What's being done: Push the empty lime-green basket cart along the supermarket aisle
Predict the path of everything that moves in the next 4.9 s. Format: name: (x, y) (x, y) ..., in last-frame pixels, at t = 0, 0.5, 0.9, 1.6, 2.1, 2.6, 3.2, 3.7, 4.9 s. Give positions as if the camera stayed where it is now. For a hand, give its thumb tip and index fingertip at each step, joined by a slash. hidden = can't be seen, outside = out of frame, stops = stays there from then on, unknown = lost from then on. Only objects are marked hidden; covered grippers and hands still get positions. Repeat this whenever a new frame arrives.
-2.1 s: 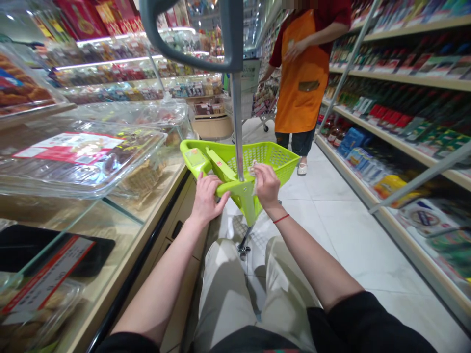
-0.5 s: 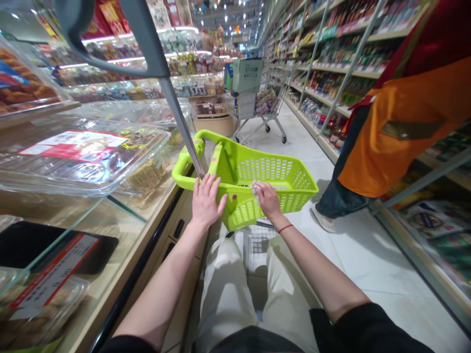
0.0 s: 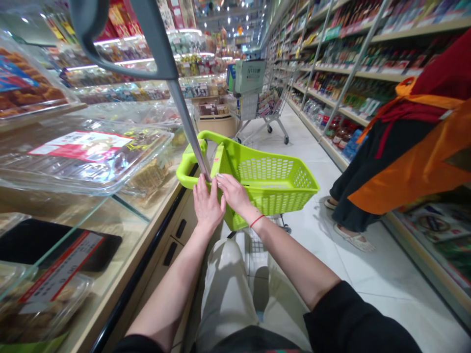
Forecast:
small white wipe: (219, 178) (236, 183) (230, 179) (229, 175) (257, 185) (233, 182) (241, 184) (266, 187) (270, 185)
left hand: (222, 195)/(216, 177) (231, 199)/(226, 178) (228, 196)/(227, 175) (229, 195)/(224, 178) (230, 196)/(226, 178) (228, 197)/(226, 180) stops
right hand: (219, 183)/(212, 177) (240, 184)/(234, 181) (231, 185)/(223, 179) (227, 182)/(221, 175) (261, 189)/(254, 183) (238, 188)/(228, 181) (245, 190)/(236, 181) (271, 193)/(262, 185) (272, 196)/(264, 184)

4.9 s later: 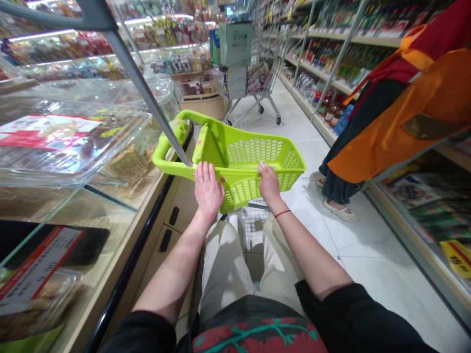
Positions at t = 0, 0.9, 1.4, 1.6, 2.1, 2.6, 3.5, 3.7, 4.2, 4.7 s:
small white wipe: (261, 166) (268, 165) (247, 165) (273, 166) (224, 164) (273, 166) (278, 165) (267, 166) (254, 167) (279, 163)
left hand: (219, 184)/(212, 163) (220, 184)/(211, 164) (219, 184)/(211, 163) (219, 184)/(211, 164) (219, 184)/(211, 164) (220, 184)/(211, 163) (239, 186)/(238, 166) (241, 186)/(238, 166) (238, 186)/(234, 166) (238, 187)/(234, 166)
right hand: (263, 177)/(254, 165) (271, 178)/(262, 165) (254, 180)/(242, 167) (277, 178)/(268, 165) (231, 179)/(218, 165) (278, 177)/(268, 165) (279, 172)/(271, 166) (269, 172)/(261, 164) (259, 177)/(247, 168) (280, 174)/(277, 160)

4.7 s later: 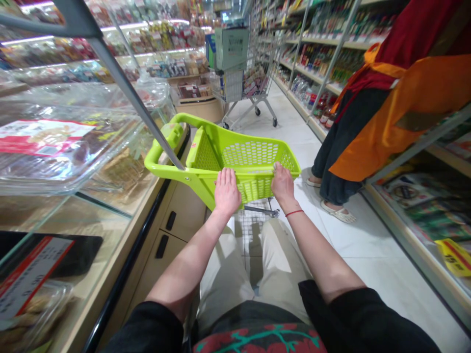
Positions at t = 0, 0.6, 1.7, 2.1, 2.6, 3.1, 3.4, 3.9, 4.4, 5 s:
small white wipe: (276, 166) (266, 169) (248, 169) (271, 169) (267, 169) (271, 168) (265, 169) (291, 169) (277, 170) (280, 170)
right hand: (277, 176)/(274, 162) (265, 176)/(263, 165) (252, 181)/(242, 170) (271, 180)/(263, 168) (273, 183)/(261, 169) (273, 182)/(265, 168) (271, 182)/(259, 170) (295, 182)/(288, 167) (281, 183)/(270, 169) (279, 183)/(272, 169)

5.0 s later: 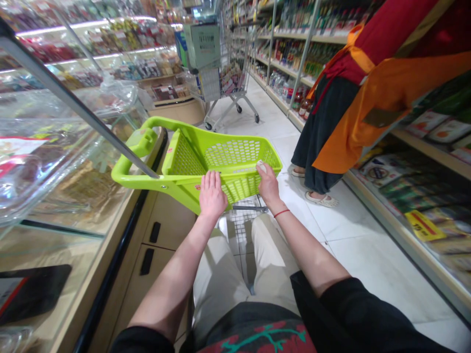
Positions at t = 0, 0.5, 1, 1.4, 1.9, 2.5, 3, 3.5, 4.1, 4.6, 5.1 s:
small white wipe: (261, 167) (275, 167) (238, 170) (275, 167) (235, 170) (273, 167) (232, 171) (251, 170) (256, 170) (241, 170) (220, 173)
left hand: (222, 192)/(217, 173) (222, 192)/(217, 173) (221, 192)/(217, 173) (221, 193)/(216, 173) (221, 193)/(217, 173) (222, 194)/(218, 173) (221, 194)/(217, 173) (222, 194)/(217, 173) (221, 194)/(217, 174) (208, 196)/(199, 172) (204, 197)/(195, 173)
right hand: (262, 179)/(254, 167) (275, 169)/(270, 163) (241, 181)/(231, 171) (275, 174)/(268, 166) (236, 180)/(227, 171) (274, 176)/(267, 164) (236, 179)/(227, 170) (254, 178)/(246, 166) (265, 181)/(253, 168) (247, 182)/(235, 168) (230, 185)/(215, 173)

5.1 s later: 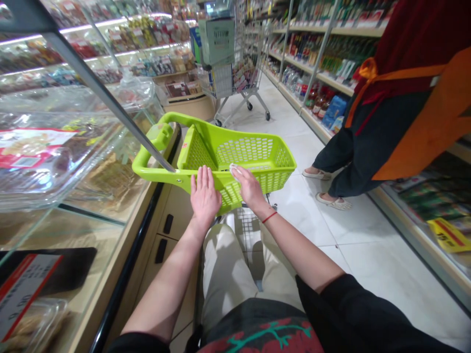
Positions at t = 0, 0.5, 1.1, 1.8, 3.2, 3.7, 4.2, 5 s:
small white wipe: (233, 169) (238, 168) (229, 168) (208, 167) (264, 166) (239, 167) (278, 164) (272, 165)
left hand: (217, 192)/(210, 168) (213, 191)/(203, 168) (212, 191)/(204, 167) (213, 189)/(205, 168) (215, 191)/(203, 169) (215, 190)/(204, 167) (215, 190)/(203, 168) (236, 191)/(235, 170)
right hand: (243, 181)/(228, 169) (243, 180)/(232, 166) (240, 184)/(224, 169) (214, 180)/(201, 167) (272, 179)/(260, 166) (249, 181)/(233, 169) (284, 180)/(273, 166) (279, 179)/(267, 167)

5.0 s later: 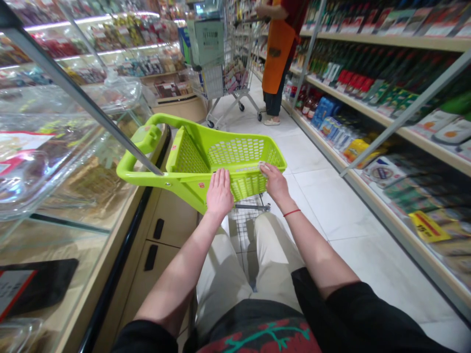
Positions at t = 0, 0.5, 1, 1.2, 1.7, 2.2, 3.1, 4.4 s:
small white wipe: (263, 166) (250, 167) (266, 165) (276, 164) (242, 168) (279, 164) (282, 164) (232, 168)
right hand: (270, 180)/(258, 167) (257, 179)/(245, 168) (274, 179)/(261, 166) (282, 177)/(273, 164) (248, 181)/(234, 171) (282, 172)/(275, 161) (286, 177)/(277, 164) (235, 180)/(226, 168)

